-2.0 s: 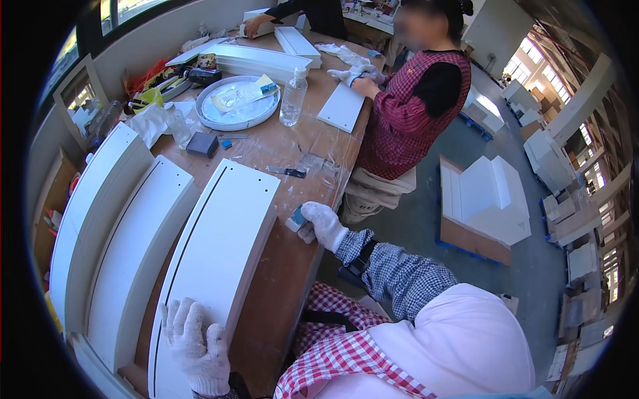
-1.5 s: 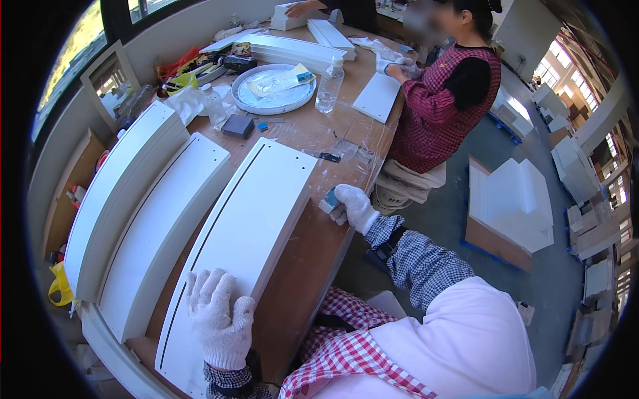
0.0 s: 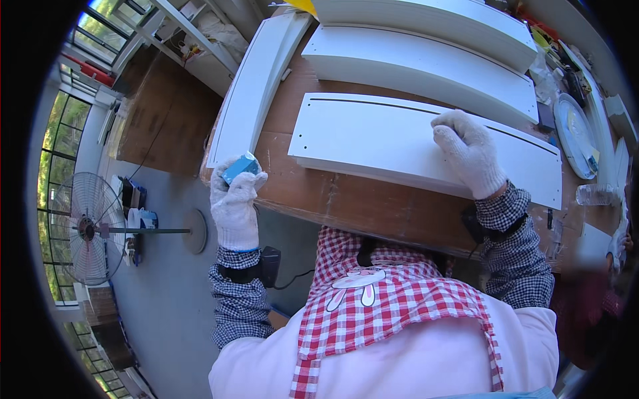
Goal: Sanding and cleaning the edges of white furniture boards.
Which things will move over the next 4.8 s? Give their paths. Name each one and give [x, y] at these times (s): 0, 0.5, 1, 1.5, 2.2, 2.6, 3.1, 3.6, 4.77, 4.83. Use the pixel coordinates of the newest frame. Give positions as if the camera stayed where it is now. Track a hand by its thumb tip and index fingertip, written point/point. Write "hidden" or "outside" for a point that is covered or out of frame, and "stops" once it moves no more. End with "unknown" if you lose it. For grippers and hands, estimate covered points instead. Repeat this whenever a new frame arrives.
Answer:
small blue sanding block: [241, 169] [267, 175] [276, 172] [282, 173] [275, 173] [284, 175] [285, 175] [276, 173] [272, 167] [274, 168]
left hand: [247, 173]/[243, 158] [281, 173]/[263, 163] [299, 172]/[271, 161] [299, 174]/[272, 162] [285, 178]/[267, 159] [282, 180]/[280, 156] [284, 180]/[282, 157] [278, 179]/[274, 156] [278, 176]/[259, 149] [280, 176]/[263, 151]
right hand: [438, 129]/[435, 127] [438, 142]/[436, 133] stops

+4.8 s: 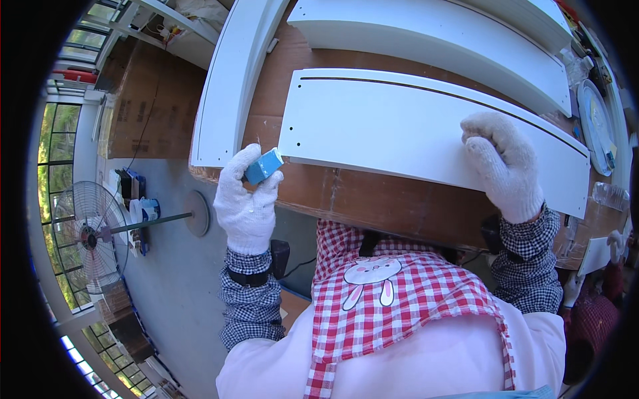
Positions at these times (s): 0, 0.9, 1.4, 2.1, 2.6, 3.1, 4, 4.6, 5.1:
small blue sanding block: [264, 167] [263, 167] [271, 166] [250, 174] [257, 186] [268, 182] [266, 74] [274, 68] [278, 74]
left hand: [272, 174]/[249, 148] [273, 175]/[253, 150] [276, 174]/[256, 149] [262, 182]/[234, 139] [258, 197]/[257, 154] [274, 194]/[265, 155] [260, 77]/[249, 57] [275, 69]/[268, 51] [276, 70]/[267, 58]
right hand: [471, 143]/[468, 128] [469, 142]/[467, 128] [469, 142]/[467, 128] [468, 143]/[466, 128] [468, 143]/[466, 129] [468, 143]/[466, 128] [467, 164]/[468, 147] stops

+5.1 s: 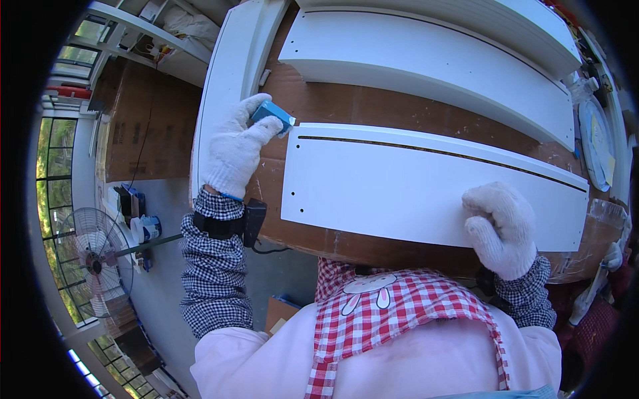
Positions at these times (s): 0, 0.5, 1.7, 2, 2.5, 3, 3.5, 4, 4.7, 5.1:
small blue sanding block: [273, 118] [269, 134] [269, 137] [268, 107] [264, 209] [272, 230] [309, 254] [361, 202] [360, 203] [368, 205]
left hand: [270, 116]/[260, 97] [270, 139]/[258, 117] [273, 145]/[258, 121] [272, 112]/[258, 91] [264, 218]/[254, 186] [273, 246]/[260, 202] [306, 282]/[293, 203] [359, 228]/[350, 153] [357, 228]/[350, 156] [372, 230]/[361, 158]
right hand: [469, 222]/[470, 202] [471, 217]/[471, 198] [469, 211]/[468, 195] [468, 213]/[469, 196] [470, 207]/[470, 190] [462, 206]/[463, 189] [442, 200]/[446, 187] [446, 202]/[449, 187] stops

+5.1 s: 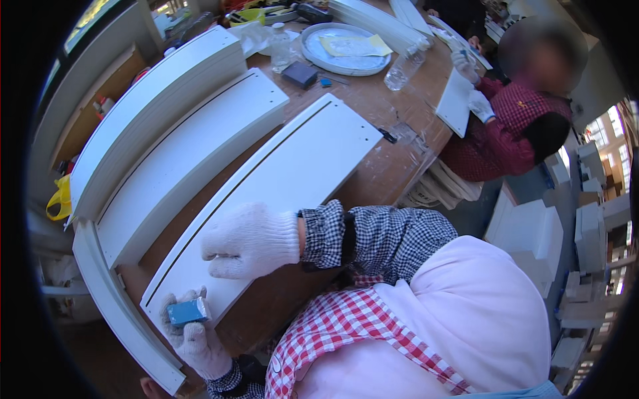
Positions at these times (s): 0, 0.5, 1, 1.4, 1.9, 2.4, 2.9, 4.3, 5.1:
small blue sanding block: [189, 312] [211, 293] [209, 289] [208, 292] [207, 292] [205, 290] [206, 286] [203, 293] [281, 175]
left hand: [192, 325]/[168, 291] [218, 304]/[190, 278] [217, 301]/[190, 273] [216, 304]/[189, 275] [215, 303]/[190, 275] [215, 302]/[188, 273] [217, 297]/[189, 270] [213, 301]/[185, 278] [258, 271]/[214, 242]
right hand: [218, 267]/[218, 253] [241, 250]/[231, 239] [238, 246]/[230, 236] [239, 248]/[230, 239] [239, 246]/[230, 237] [238, 245]/[228, 237] [237, 243]/[228, 235] [232, 252]/[224, 243] [282, 196]/[264, 171]

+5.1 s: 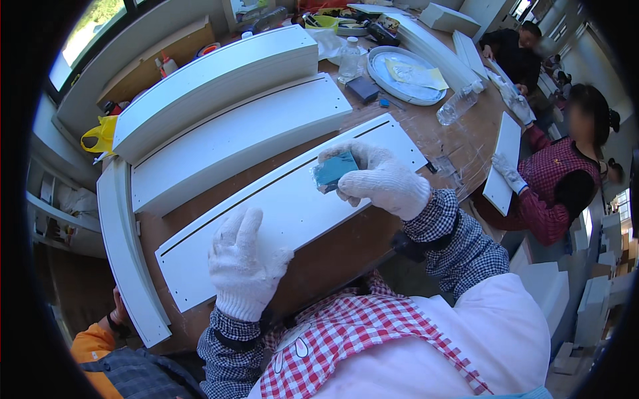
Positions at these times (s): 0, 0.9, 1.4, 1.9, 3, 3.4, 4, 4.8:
small blue sanding block: [334, 171] [347, 107] [409, 103] [396, 100] [395, 103] [393, 102] [445, 173] [285, 216]
left hand: [286, 253]/[255, 214] [270, 254]/[249, 230] [287, 259]/[255, 229] [296, 261]/[256, 230] [293, 259]/[256, 231] [288, 258]/[257, 232] [284, 261]/[252, 229] [267, 254]/[244, 226]
right hand: [332, 189]/[319, 164] [365, 93]/[347, 104] [411, 98]/[406, 92] [393, 102]/[391, 89] [393, 100]/[392, 89] [393, 103]/[391, 90] [447, 173]/[439, 152] [298, 191]/[282, 212]

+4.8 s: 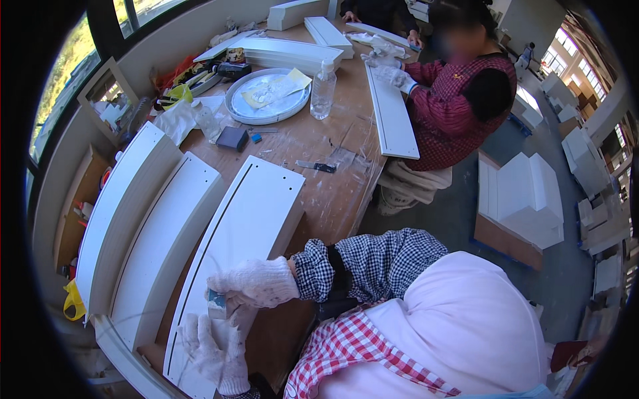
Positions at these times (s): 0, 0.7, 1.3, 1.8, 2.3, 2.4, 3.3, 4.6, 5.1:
small blue sanding block: [217, 301] [223, 228] [241, 168] [210, 234] [203, 254] [201, 256] [194, 247] [188, 259] [188, 258]
left hand: [234, 332]/[203, 322] [240, 332]/[204, 322] [244, 327]/[209, 316] [248, 320]/[212, 308] [243, 333]/[205, 323] [242, 336]/[206, 326] [228, 333]/[199, 317] [228, 338]/[188, 317] [220, 340]/[182, 321]
right hand: [212, 277]/[214, 299] [235, 187]/[222, 212] [246, 146]/[228, 169] [203, 211]/[196, 238] [205, 222]/[193, 246] [202, 227]/[195, 249] [195, 220]/[195, 244] [192, 238]/[183, 256] [191, 234]/[185, 257]

